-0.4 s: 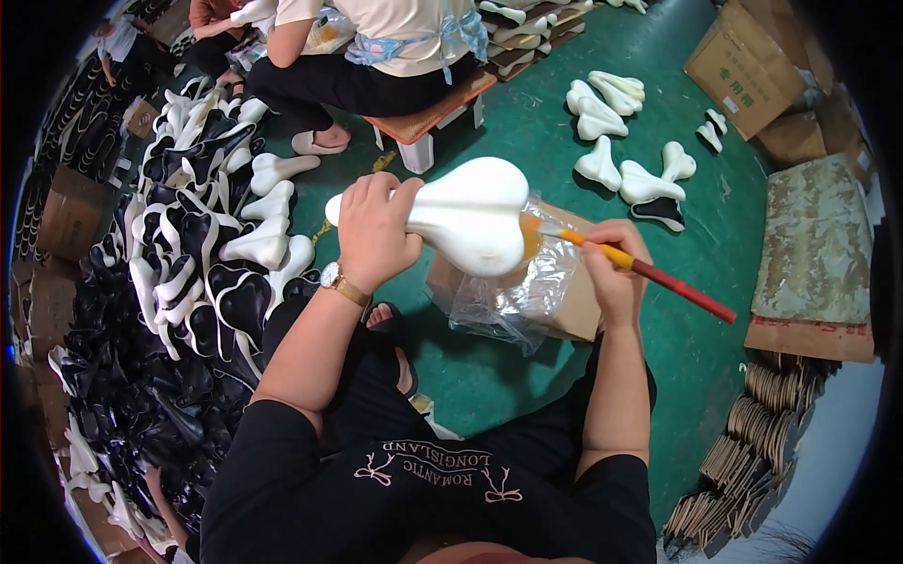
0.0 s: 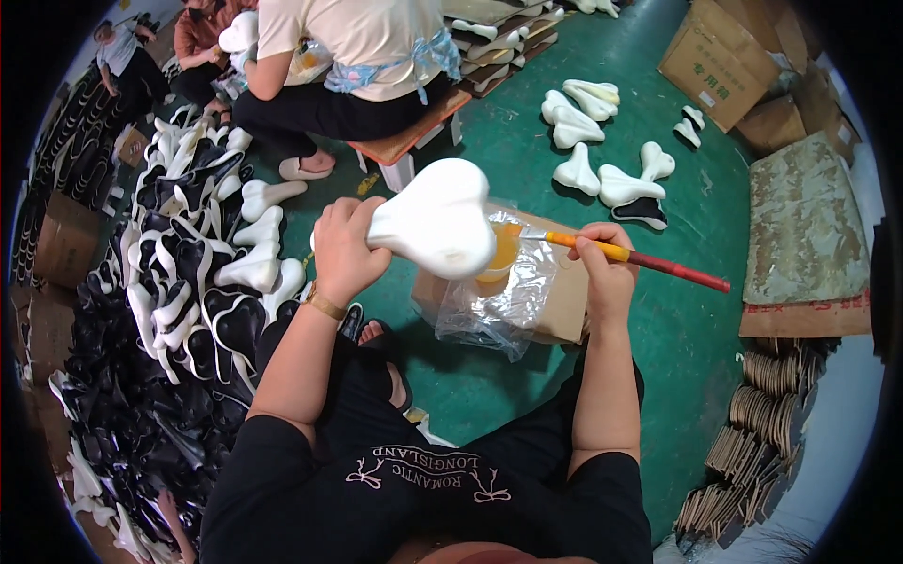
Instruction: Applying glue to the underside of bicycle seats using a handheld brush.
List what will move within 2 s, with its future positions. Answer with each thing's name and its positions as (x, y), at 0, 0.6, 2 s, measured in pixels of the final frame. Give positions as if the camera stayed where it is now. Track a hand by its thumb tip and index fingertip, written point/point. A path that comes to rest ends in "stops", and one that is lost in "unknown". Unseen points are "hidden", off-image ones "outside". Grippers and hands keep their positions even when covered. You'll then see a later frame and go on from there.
white foam bicycle seat: (426, 221) (655, 132) (661, 136)
glue brush with red and yellow handle: (625, 255) (695, 264) (597, 295)
left hand: (376, 245)/(381, 206) (563, 185)/(577, 155) (422, 281)/(426, 262)
right hand: (580, 238)/(586, 234) (681, 241)/(682, 239) (582, 267)/(576, 247)

